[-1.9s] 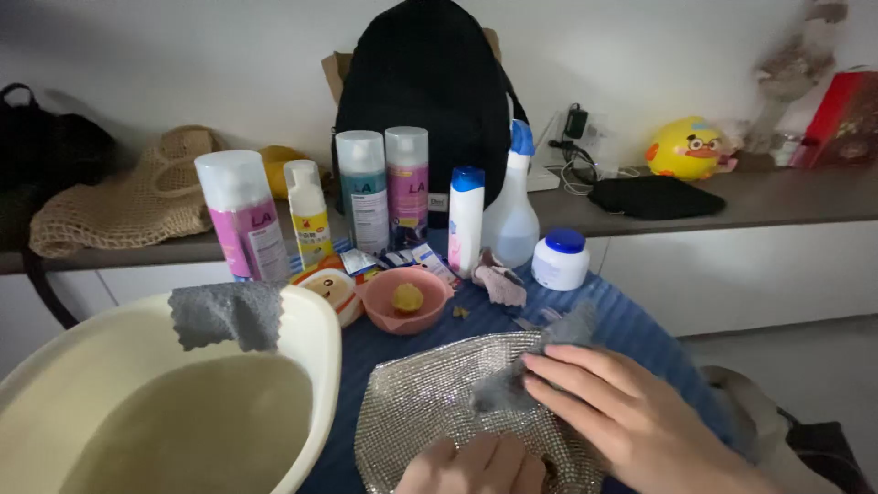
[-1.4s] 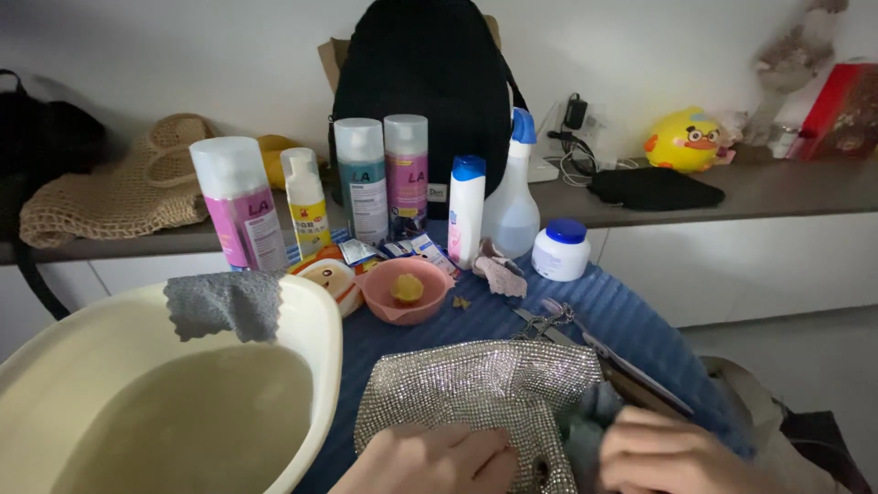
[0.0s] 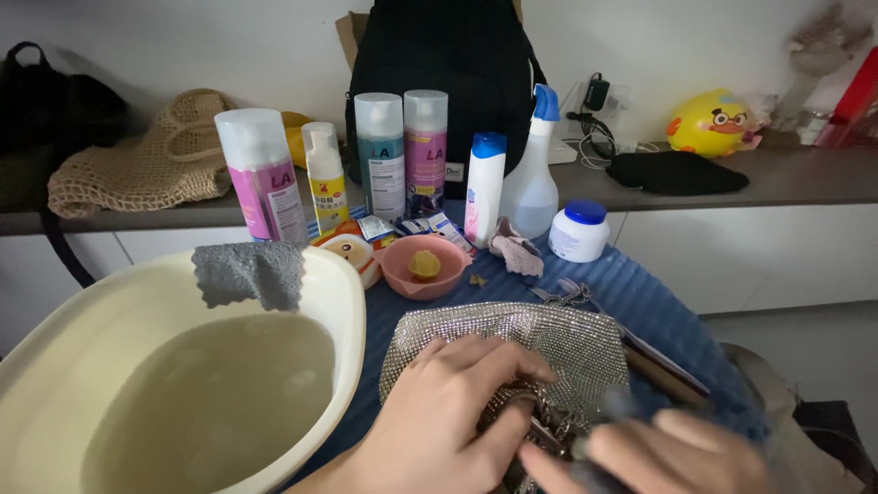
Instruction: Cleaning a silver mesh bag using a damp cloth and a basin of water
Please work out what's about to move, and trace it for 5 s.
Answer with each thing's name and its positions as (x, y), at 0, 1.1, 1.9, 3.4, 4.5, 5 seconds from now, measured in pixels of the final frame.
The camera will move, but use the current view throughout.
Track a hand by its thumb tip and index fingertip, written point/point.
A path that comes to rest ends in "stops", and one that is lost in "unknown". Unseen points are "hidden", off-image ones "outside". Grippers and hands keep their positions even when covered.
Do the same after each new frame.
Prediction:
silver mesh bag: (510, 377) (506, 395) (501, 396) (504, 398) (501, 395) (499, 393)
gray and green cleaning cloth: (610, 446) (673, 329) (589, 439) (566, 380) (569, 371) (616, 404)
left hand: (516, 406)/(547, 379) (552, 380)/(522, 429) (570, 410)/(535, 441) (552, 394)/(533, 416) (532, 369)/(523, 390) (535, 370)/(536, 415)
right hand: (540, 483)/(513, 439) (639, 213)/(635, 244) (558, 374)/(520, 373) (594, 415)/(540, 338) (548, 351)/(534, 363) (584, 389)/(577, 376)

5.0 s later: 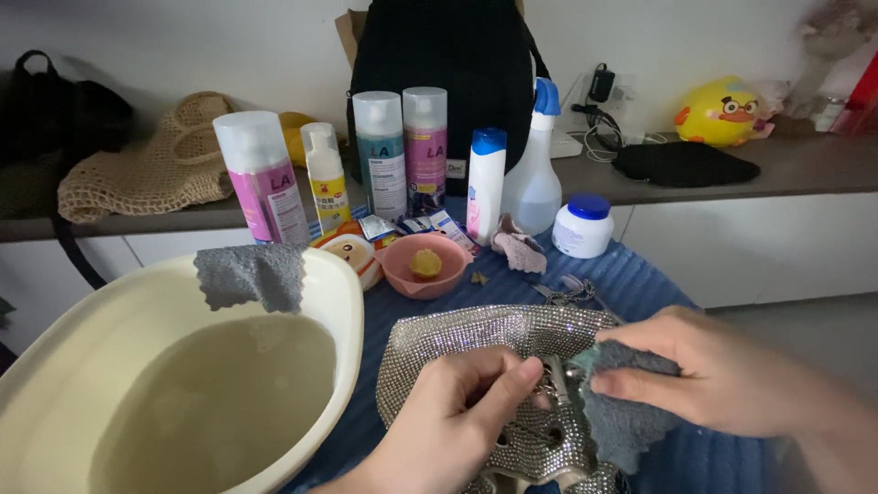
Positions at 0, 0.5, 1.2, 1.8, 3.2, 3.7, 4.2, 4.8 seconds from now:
silver mesh bag: (503, 388) (502, 390) (501, 395) (495, 399) (505, 390) (513, 391) (521, 395) (522, 411)
gray and green cleaning cloth: (624, 398) (641, 390) (585, 408) (538, 348) (516, 320) (598, 342) (656, 334) (535, 355)
left hand: (540, 365)/(542, 410) (518, 344)/(531, 387) (501, 334)/(497, 342) (493, 321)/(485, 336) (514, 409)/(510, 371) (526, 398)/(517, 378) (506, 339)/(483, 284) (496, 364)/(497, 377)
right hand: (591, 383)/(585, 370) (610, 356)/(631, 386) (568, 417)/(558, 383) (554, 416)/(527, 372) (557, 373)/(520, 308) (607, 347)/(635, 341) (651, 316)/(661, 297) (561, 375)/(520, 348)

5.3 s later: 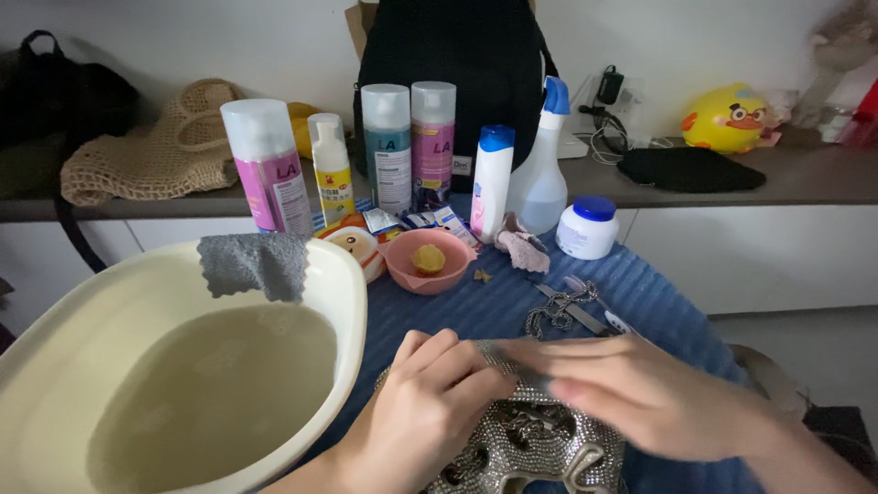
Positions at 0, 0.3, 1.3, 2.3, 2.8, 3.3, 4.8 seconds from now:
silver mesh bag: (516, 414) (511, 414) (503, 400) (507, 392) (497, 393) (500, 385) (492, 362)
gray and green cleaning cloth: (519, 364) (534, 366) (517, 337) (514, 409) (568, 421) (572, 398) (605, 359)
left hand: (499, 377)/(510, 387) (492, 374)/(485, 370) (462, 323)/(460, 323) (463, 471)/(496, 418) (496, 461)/outside (517, 443)/(505, 463) (514, 410)/(513, 445)
right hand: (550, 388)/(495, 351) (575, 409)/(532, 377) (496, 381)/(487, 326) (533, 490)/(481, 447) (555, 478)/(541, 417) (575, 428)/(585, 410) (572, 395)/(566, 321)

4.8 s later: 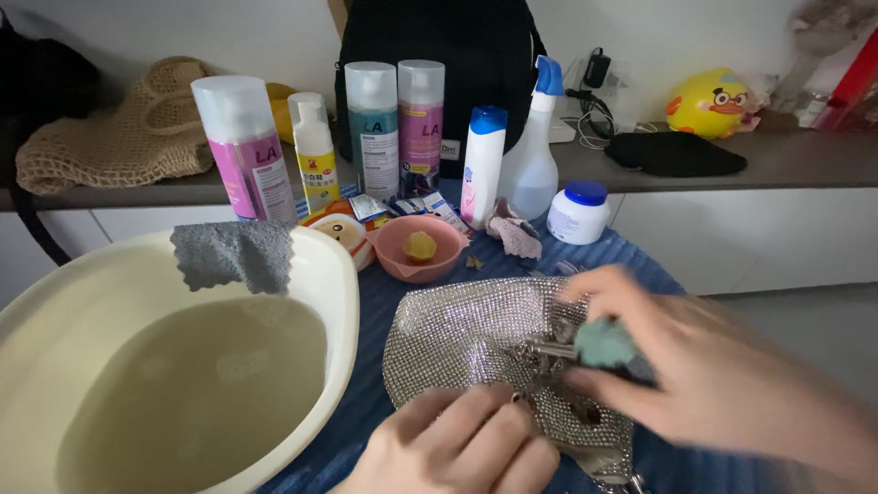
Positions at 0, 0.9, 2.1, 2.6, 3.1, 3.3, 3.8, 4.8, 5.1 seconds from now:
silver mesh bag: (501, 360) (505, 360) (475, 305) (468, 314) (473, 309) (473, 304) (475, 304) (470, 312) (469, 317)
gray and green cleaning cloth: (610, 350) (564, 439) (557, 324) (571, 332) (563, 334) (547, 341) (564, 341) stops
left hand: (527, 411)/(525, 448) (503, 404)/(497, 451) (494, 343)/(476, 360) (497, 336)/(508, 318) (506, 326)/(512, 322) (500, 324)/(510, 314) (515, 336)/(545, 297) (518, 329)/(508, 316) (511, 325)/(502, 315)
right hand: (577, 388)/(570, 312) (578, 457)/(538, 420) (534, 305)/(586, 338) (536, 339)/(531, 292) (530, 328)/(567, 333) (526, 362)/(541, 303) (538, 329)/(563, 327) (590, 377)/(594, 343) (558, 357)/(583, 318)

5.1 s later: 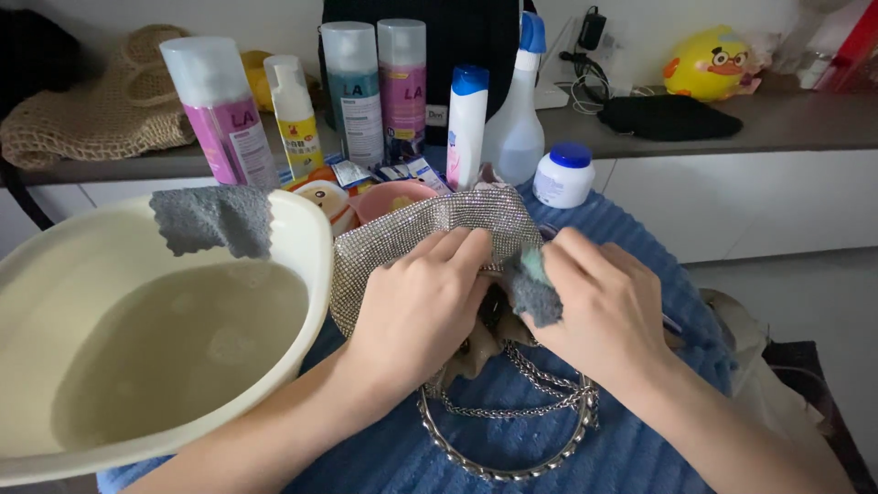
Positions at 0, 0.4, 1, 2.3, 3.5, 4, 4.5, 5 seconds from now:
silver mesh bag: (439, 268) (439, 267) (440, 271) (446, 257) (463, 217) (467, 242) (456, 253) (512, 265)
gray and green cleaning cloth: (532, 285) (528, 290) (536, 297) (560, 273) (526, 287) (671, 296) (628, 178) hidden
left hand: (480, 274)/(471, 265) (487, 273)/(491, 255) (486, 269)/(483, 264) (497, 249)/(484, 251) (501, 282)/(487, 219) (462, 313)/(480, 266) (499, 342)/(481, 289) (535, 400)/(530, 314)
right hand: (529, 307)/(550, 267) (577, 301)/(570, 305) (591, 323)/(583, 322) (544, 304)/(585, 287) (606, 234)/(535, 239) (663, 224)/(585, 230) (638, 183)/(606, 165) unknown

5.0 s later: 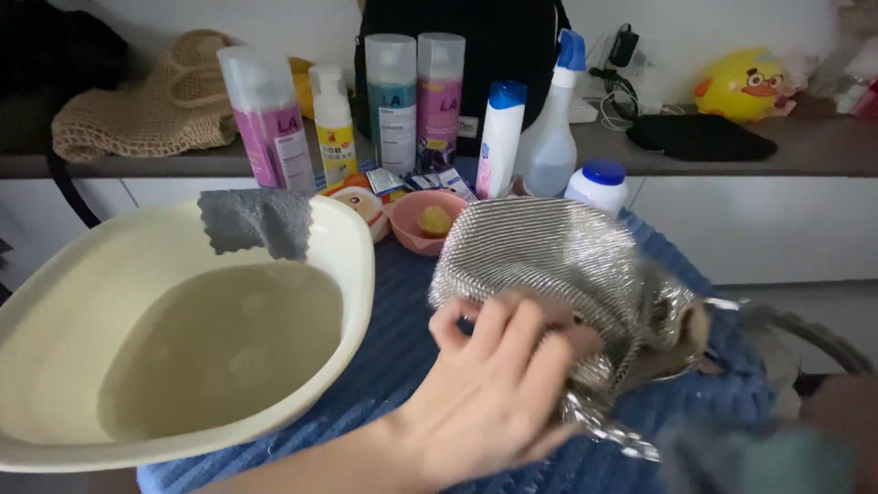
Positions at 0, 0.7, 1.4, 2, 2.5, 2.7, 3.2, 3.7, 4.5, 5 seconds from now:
silver mesh bag: (562, 285) (542, 305) (556, 308) (528, 297) (528, 295) (528, 298) (532, 298) (518, 304) (527, 307) (525, 311)
gray and green cleaning cloth: hidden hidden (517, 315) (507, 318) (496, 320) (494, 315) (501, 325) (552, 314) (493, 325) (500, 326)
left hand: (581, 423)/(580, 336) (495, 435)/(521, 377) (507, 351)/(483, 357) (478, 342)/(469, 333) (470, 338)/(466, 329) (466, 340)/(462, 331) (466, 344)/(465, 330) (463, 353)/(491, 348) (488, 344)/(485, 323) (484, 350)/(465, 346)

